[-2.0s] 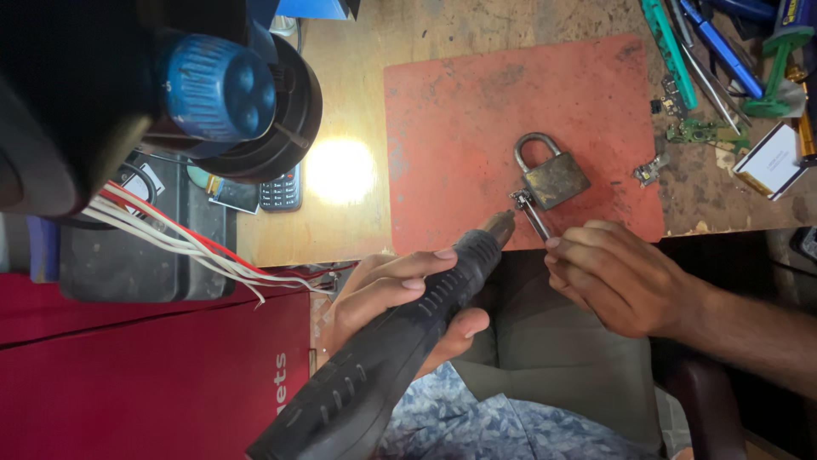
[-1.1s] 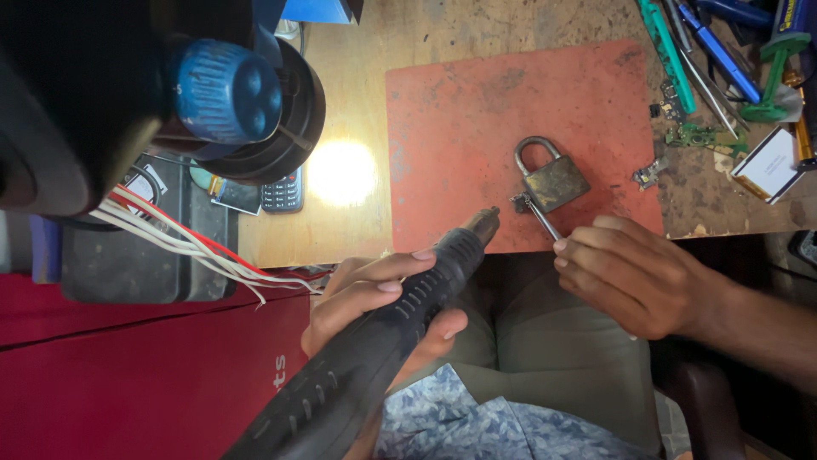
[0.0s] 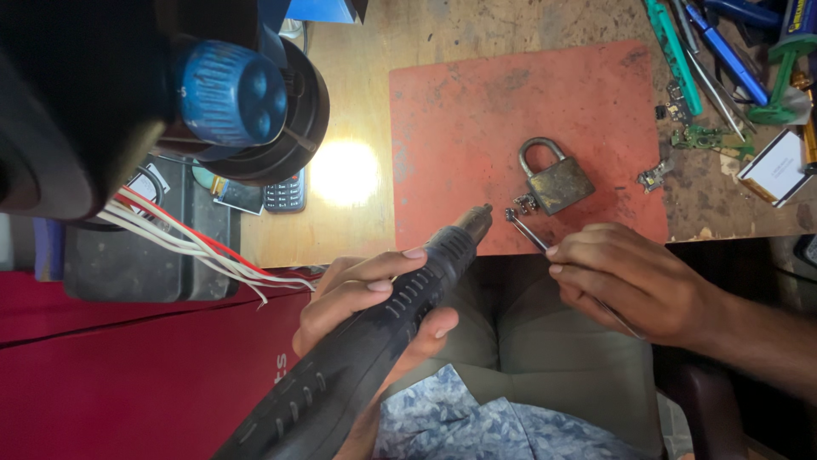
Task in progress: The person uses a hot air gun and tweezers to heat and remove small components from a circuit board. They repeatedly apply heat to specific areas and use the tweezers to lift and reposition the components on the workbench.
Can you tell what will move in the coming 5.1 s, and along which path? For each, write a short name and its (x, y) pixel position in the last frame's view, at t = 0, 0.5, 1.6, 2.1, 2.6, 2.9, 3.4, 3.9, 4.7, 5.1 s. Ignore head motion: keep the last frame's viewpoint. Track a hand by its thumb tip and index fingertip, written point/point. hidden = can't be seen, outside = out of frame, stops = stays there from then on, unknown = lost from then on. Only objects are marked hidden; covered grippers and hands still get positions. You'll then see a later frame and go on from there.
metal tweezers: (562, 263) (562, 252) (588, 267) (583, 272) (585, 267) (586, 270) (586, 268) (591, 260) (585, 269) (584, 276)
right hand: (558, 285)/(558, 267) (571, 277)/(574, 262) (568, 264)/(563, 238) (561, 270)/(563, 251) (568, 263)/(568, 246) (565, 266)/(572, 248) (567, 265)/(568, 251) (572, 257)/(582, 239) (565, 266)/(571, 247) (562, 273)/(571, 260)

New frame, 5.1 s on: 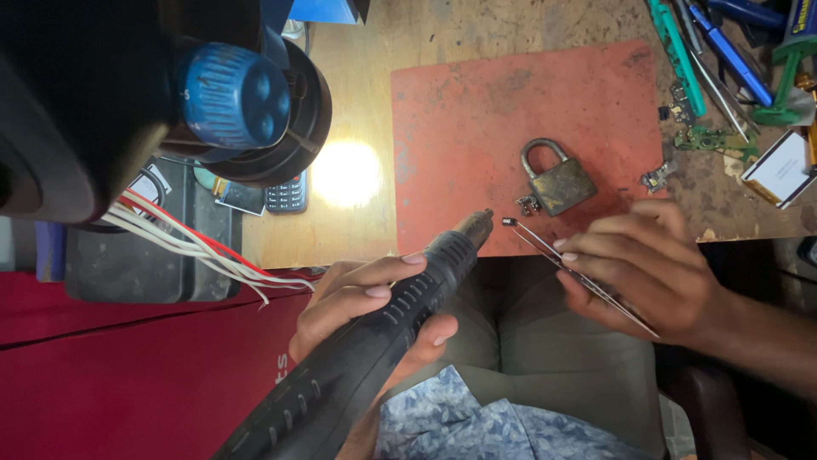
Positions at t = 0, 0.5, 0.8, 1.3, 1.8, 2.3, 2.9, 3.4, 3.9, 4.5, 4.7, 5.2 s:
metal tweezers: (586, 279) (579, 281) (582, 282) (585, 278) (590, 295) (602, 277) (602, 262) (601, 256) (605, 265) (572, 287) (566, 287) (563, 287)
small metal connector component: (508, 221) (508, 221) (508, 220) (508, 232) (507, 245) (507, 245) (506, 243) (507, 229) (531, 202) (530, 208) stops
left hand: (463, 320)/(376, 286) (460, 320)/(374, 287) (460, 320)/(370, 289) (460, 317)/(372, 287) (459, 318)/(370, 288) (455, 320)/(366, 288) (458, 324)/(369, 288) (455, 322)/(362, 291) (452, 332)/(357, 296) (456, 336)/(365, 298) stops
right hand: (563, 276)/(573, 262) (559, 281)/(567, 264) (563, 275)/(570, 260) (563, 271)/(568, 260) (565, 287)/(574, 275) (576, 285)/(579, 263) (577, 275)/(576, 253) (574, 265)/(577, 242) (584, 250)/(604, 237) (554, 272)/(577, 267) (549, 274)/(570, 266) (544, 273)/(567, 268)

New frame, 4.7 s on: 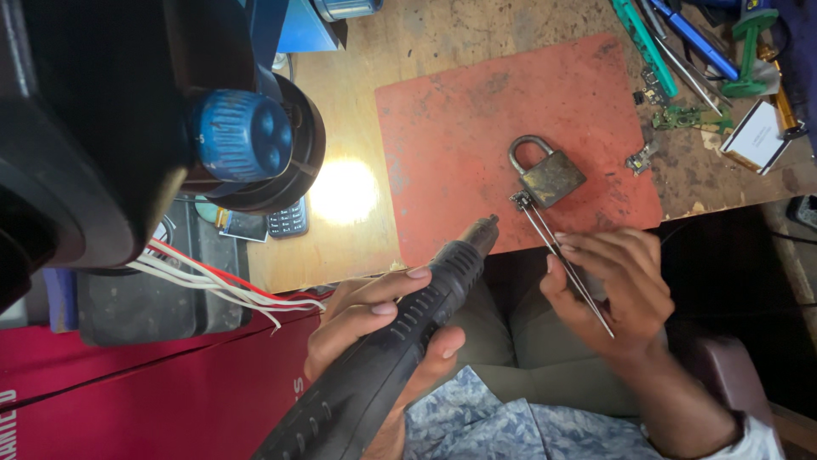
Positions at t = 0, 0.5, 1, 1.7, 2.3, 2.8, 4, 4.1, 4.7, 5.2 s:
black hot air gun: (378, 353) (378, 350) (377, 348) (399, 342) (403, 340) stops
metal tweezers: (568, 270) (565, 270) (572, 280) (575, 278) (576, 279) (578, 266) (578, 262) (577, 261) (586, 278) (582, 277)
left hand: (468, 331)/(380, 305) (468, 330)/(380, 304) (467, 327)/(377, 302) (493, 319)/(412, 286) (499, 311)/(426, 279) (504, 303)/(436, 269) stops

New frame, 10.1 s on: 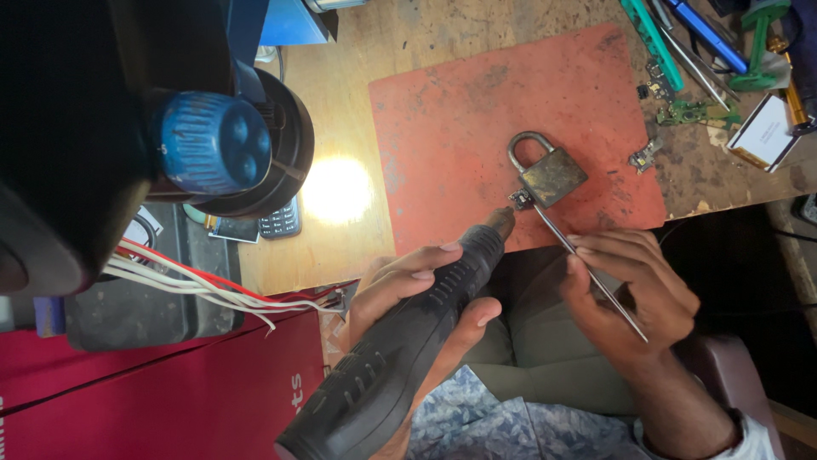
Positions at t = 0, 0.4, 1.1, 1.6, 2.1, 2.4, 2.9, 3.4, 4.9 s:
metal tweezers: (591, 273) (587, 273) (582, 283) (559, 278) (556, 277) (554, 276) (556, 277) (567, 288) (605, 282)
left hand: (501, 310)/(422, 273) (503, 308)/(425, 271) (502, 301)/(436, 265) (502, 305)/(433, 266) (499, 304)/(429, 268) (499, 304)/(429, 268) (499, 306)/(427, 268) (498, 305)/(427, 269) (497, 307)/(418, 271)
right hand: (569, 252)/(588, 247) (567, 261)/(588, 242) (559, 267)/(579, 256) (539, 266)/(555, 259) (536, 264)/(551, 258) (537, 263)/(549, 260) (538, 262)/(550, 258) (543, 273)/(561, 265) (581, 266)/(596, 253)

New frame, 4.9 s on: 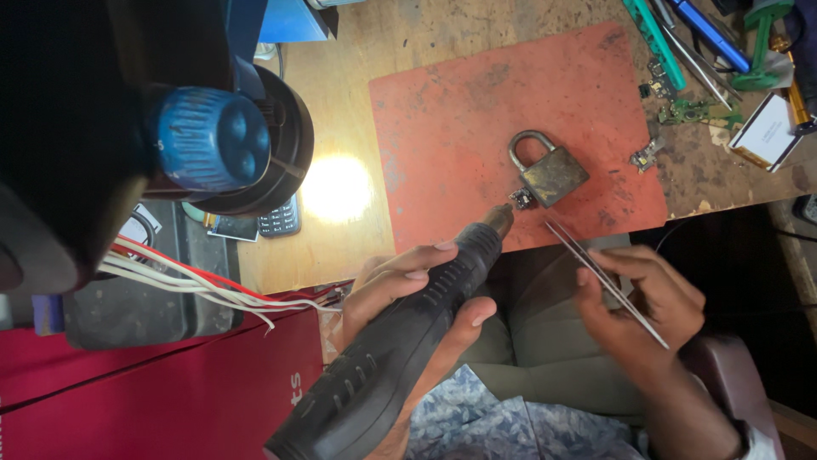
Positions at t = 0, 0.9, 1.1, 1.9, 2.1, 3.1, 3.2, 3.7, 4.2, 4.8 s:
metal tweezers: (606, 282) (584, 270) (586, 269) (589, 265) (588, 265) (585, 263) (585, 263) (590, 265) (584, 268) (583, 271)
right hand: (583, 266)/(598, 253) (564, 257)/(581, 242) (568, 256)/(582, 241) (569, 256)/(581, 234) (568, 256)/(580, 234) (566, 255)/(579, 233) (565, 255)/(578, 234) (571, 254)/(583, 235) (565, 254)/(583, 238) (564, 258)/(579, 241)

